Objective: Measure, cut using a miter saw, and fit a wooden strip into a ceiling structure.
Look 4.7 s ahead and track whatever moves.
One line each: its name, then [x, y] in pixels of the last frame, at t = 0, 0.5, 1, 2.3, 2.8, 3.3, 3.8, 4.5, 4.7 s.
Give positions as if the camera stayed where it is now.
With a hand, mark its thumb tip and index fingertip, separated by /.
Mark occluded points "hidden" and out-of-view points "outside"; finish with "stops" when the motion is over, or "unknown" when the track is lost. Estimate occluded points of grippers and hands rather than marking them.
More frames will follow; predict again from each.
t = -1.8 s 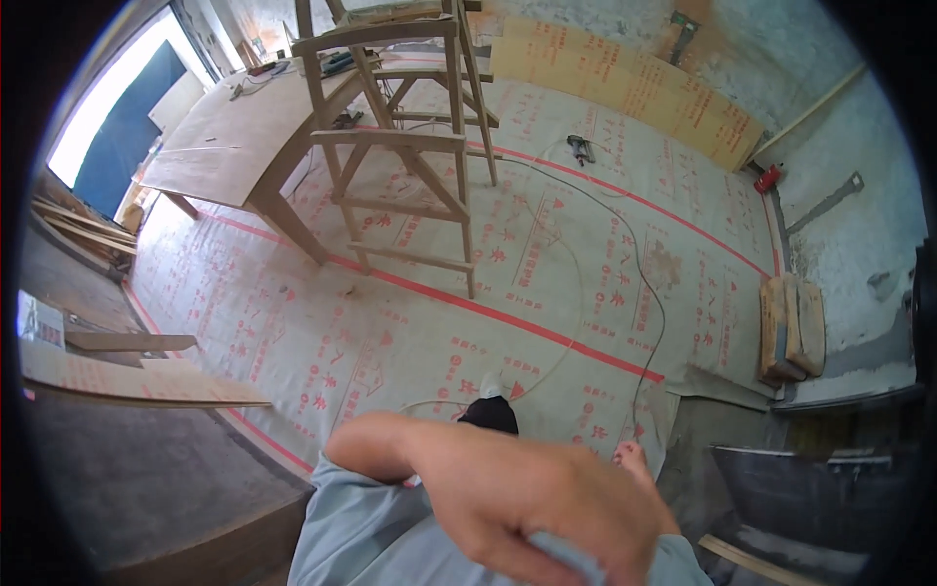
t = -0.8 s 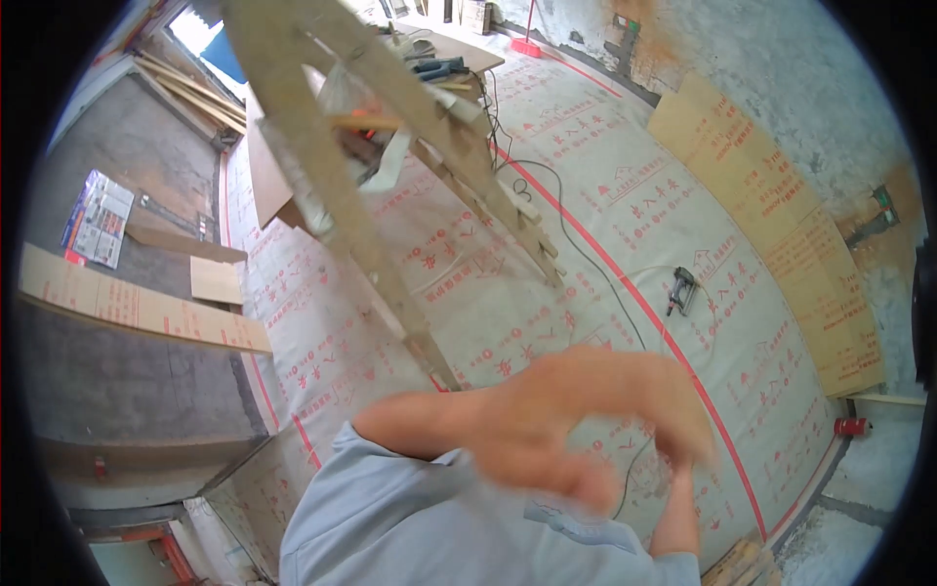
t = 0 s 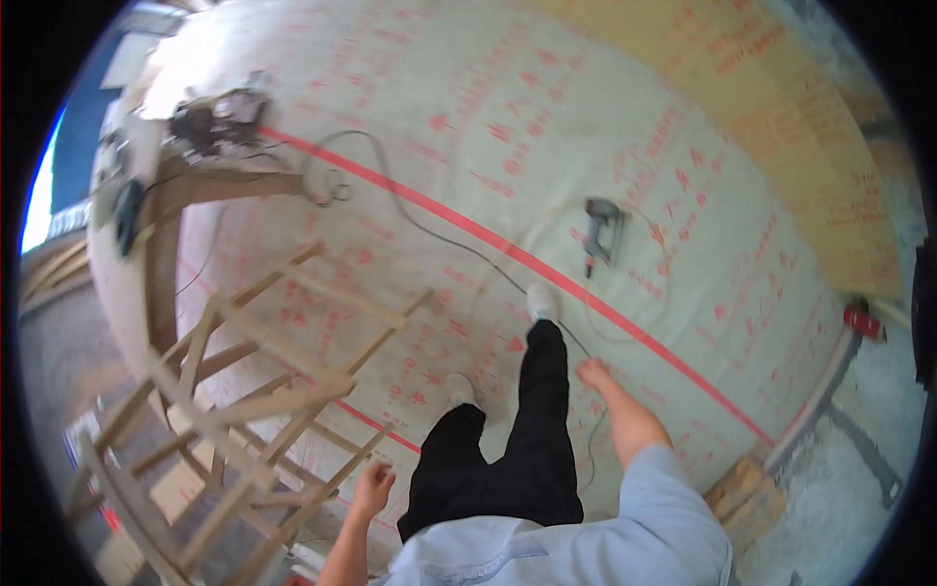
grey pneumatic nail gun: [602, 230] [594, 232] [591, 266] [171, 458] [211, 442] [389, 158] [292, 142] [66, 439] hidden
short wooden strip: hidden hidden hidden hidden [155, 526] [155, 526] [180, 538] hidden hidden
left hand: [392, 478]/[389, 469] [410, 494]/[412, 497] [446, 490]/[451, 492] [297, 486]/[300, 475] [272, 495]/[279, 494] outside [210, 564]/[215, 569] unknown
right hand: [576, 368]/[580, 371] [577, 253]/[593, 256] [606, 299]/[605, 285] [219, 434]/[220, 426] [269, 409]/[264, 377] [465, 152]/[470, 122] [383, 120]/[390, 98] [74, 366]/[77, 353] unknown

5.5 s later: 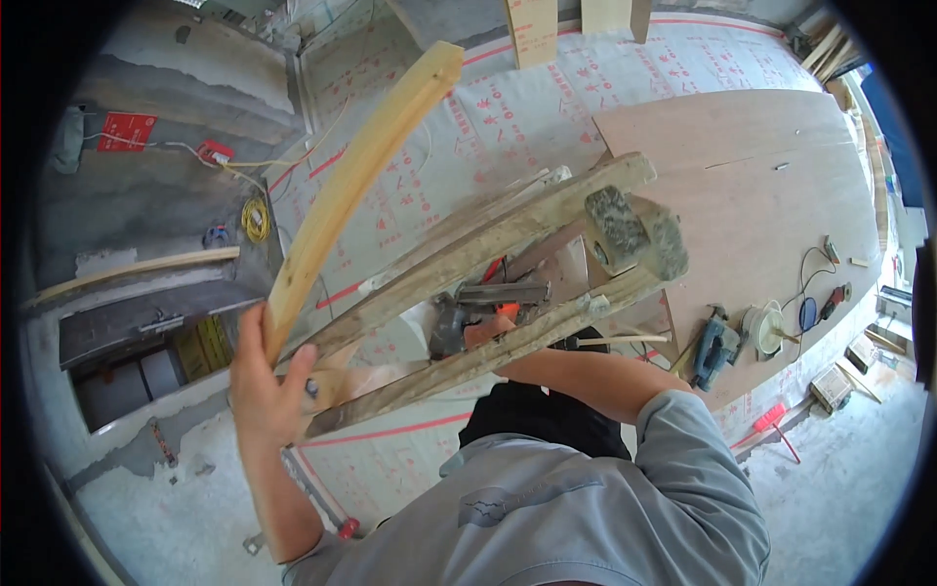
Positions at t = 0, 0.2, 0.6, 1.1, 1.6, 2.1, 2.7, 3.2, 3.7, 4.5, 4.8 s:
grey pneumatic nail gun: [466, 312] [437, 348] [451, 351] [451, 351] [451, 351] [451, 351] [451, 351] [451, 351] [451, 351] [451, 351] hidden
short wooden strip: [351, 188] [341, 247] [366, 238] [399, 244] [384, 230] [392, 231] [388, 223] [403, 232] [416, 332] [420, 311] [480, 284]
left hand: [287, 369]/[255, 334] [283, 382]/[251, 351] [303, 379]/[267, 338] [311, 383]/[279, 337] [312, 382]/[277, 332] [309, 381]/[279, 331] [307, 379]/[279, 328] [314, 378]/[284, 321] [302, 398]/[290, 356] [309, 391]/[296, 347] [354, 361]/[354, 351]
right hand: [453, 352]/[448, 351] [440, 367]/[438, 364] [485, 289]/[486, 276] [495, 256]/[491, 241] [489, 263]/[485, 249] [491, 263]/[486, 249] [482, 269]/[475, 256] [478, 280]/[484, 267] [450, 307]/[458, 303] [485, 344]/[492, 327] [619, 408]/[599, 380]

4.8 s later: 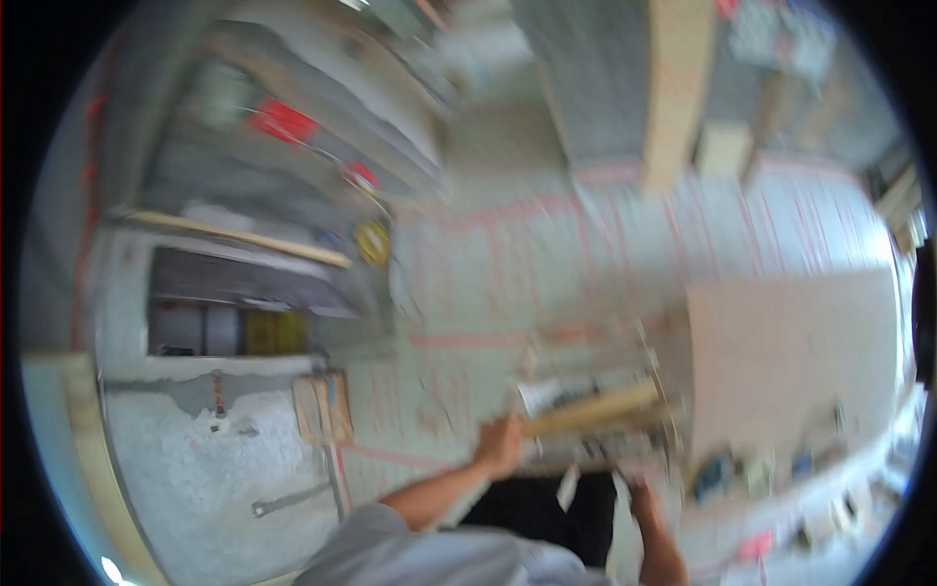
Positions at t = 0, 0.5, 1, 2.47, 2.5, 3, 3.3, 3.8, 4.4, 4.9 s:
short wooden strip: [589, 410] [562, 314] hidden hidden hidden hidden hidden hidden hidden hidden
left hand: [517, 434]/[517, 428] [511, 392]/[504, 358] unknown
right hand: [633, 496]/[629, 479] [688, 494]/[689, 498] [624, 400]/[633, 389] [566, 381]/[567, 360] [567, 383]/[567, 362] [622, 382]/[618, 363] [624, 372]/[618, 353] [578, 341]/[570, 322] [532, 319]/[521, 302] [493, 289]/[479, 272]

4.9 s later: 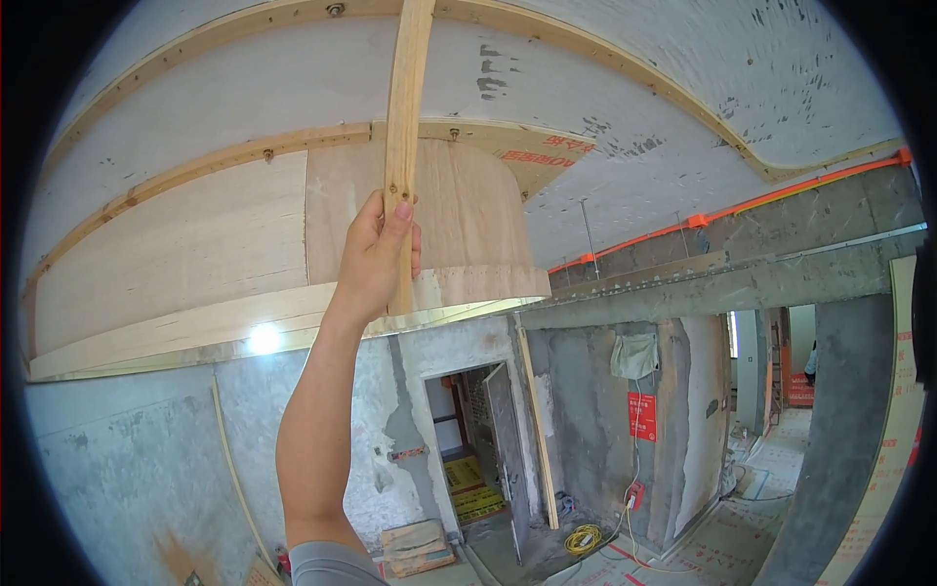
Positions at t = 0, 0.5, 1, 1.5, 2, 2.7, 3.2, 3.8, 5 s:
short wooden strip: [404, 139] [401, 194] [417, 249] outside outside outside outside outside hidden
left hand: [405, 198]/[417, 210] [412, 196]/[418, 197] [433, 219]/[442, 219] outside outside outside outside outside unknown

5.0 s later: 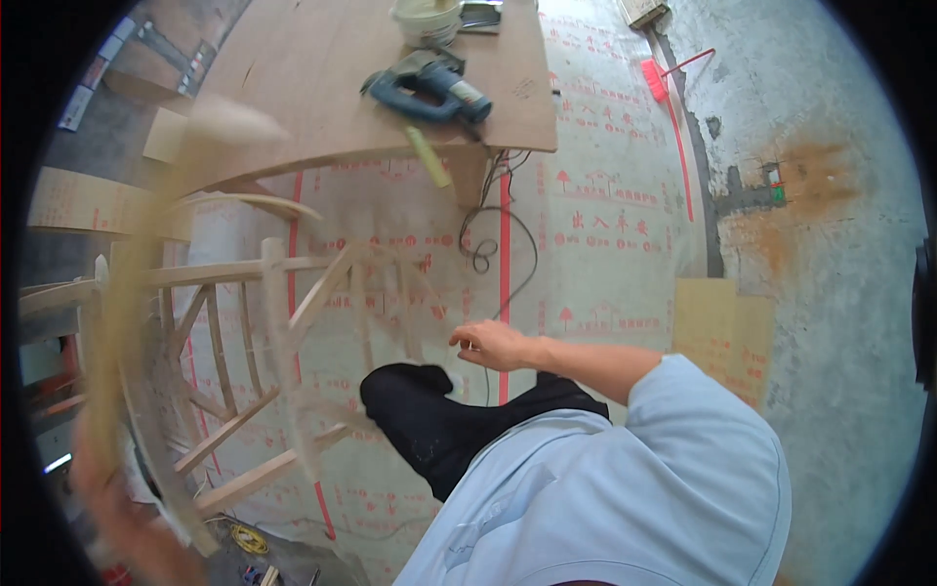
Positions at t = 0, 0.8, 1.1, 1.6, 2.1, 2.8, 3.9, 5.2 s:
short wooden strip: hidden [662, 188] [663, 119] [603, 83] [533, 108] [506, 114] stops
right hand: [468, 355]/[459, 342] [687, 164]/[683, 162] [679, 96]/[674, 97] [597, 61]/[596, 65] [535, 86]/[527, 84] [486, 22]/[475, 21] [519, 28]/[513, 36] [528, 34]/[521, 40]

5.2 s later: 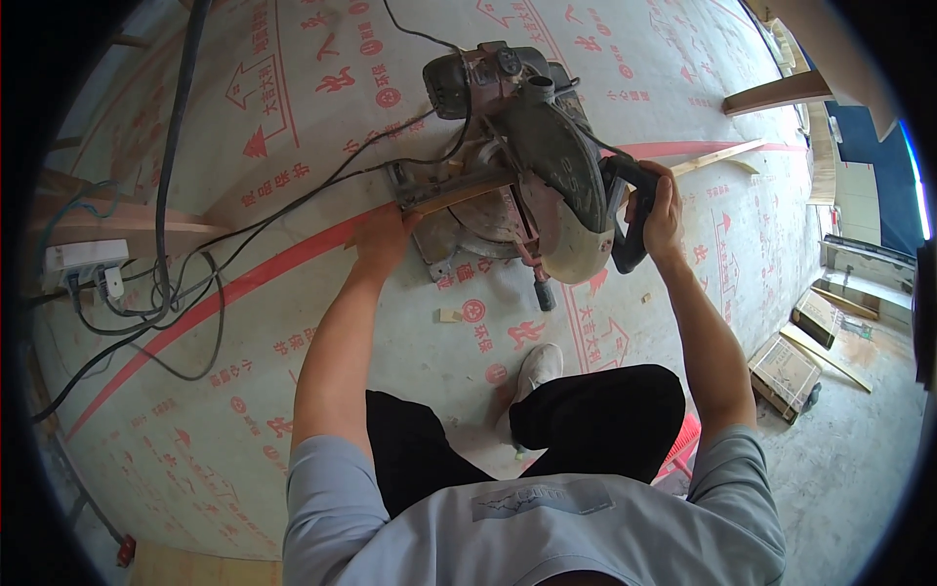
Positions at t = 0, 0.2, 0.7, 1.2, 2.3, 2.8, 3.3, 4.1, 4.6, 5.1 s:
short wooden strip: [447, 199] [447, 198] [447, 214] [467, 223] [477, 221] stops
miter saw: [534, 161] [536, 161] [558, 133] [576, 146] [546, 170] [545, 171] [541, 172] [542, 170] stops
left hand: [419, 217]/[397, 216] [420, 215]/[399, 217] [418, 236]/[401, 216] [450, 262]/[426, 248] [465, 258]/[450, 252] stops
right hand: [667, 175]/[639, 165] [659, 199]/[633, 183] [648, 43]/[637, 73] [654, 63]/[632, 81] [672, 150]/[642, 142] [672, 154]/[641, 146] [667, 171]/[640, 157] [670, 143]/[643, 137] [671, 148]/[644, 143] [671, 152]/[643, 144]

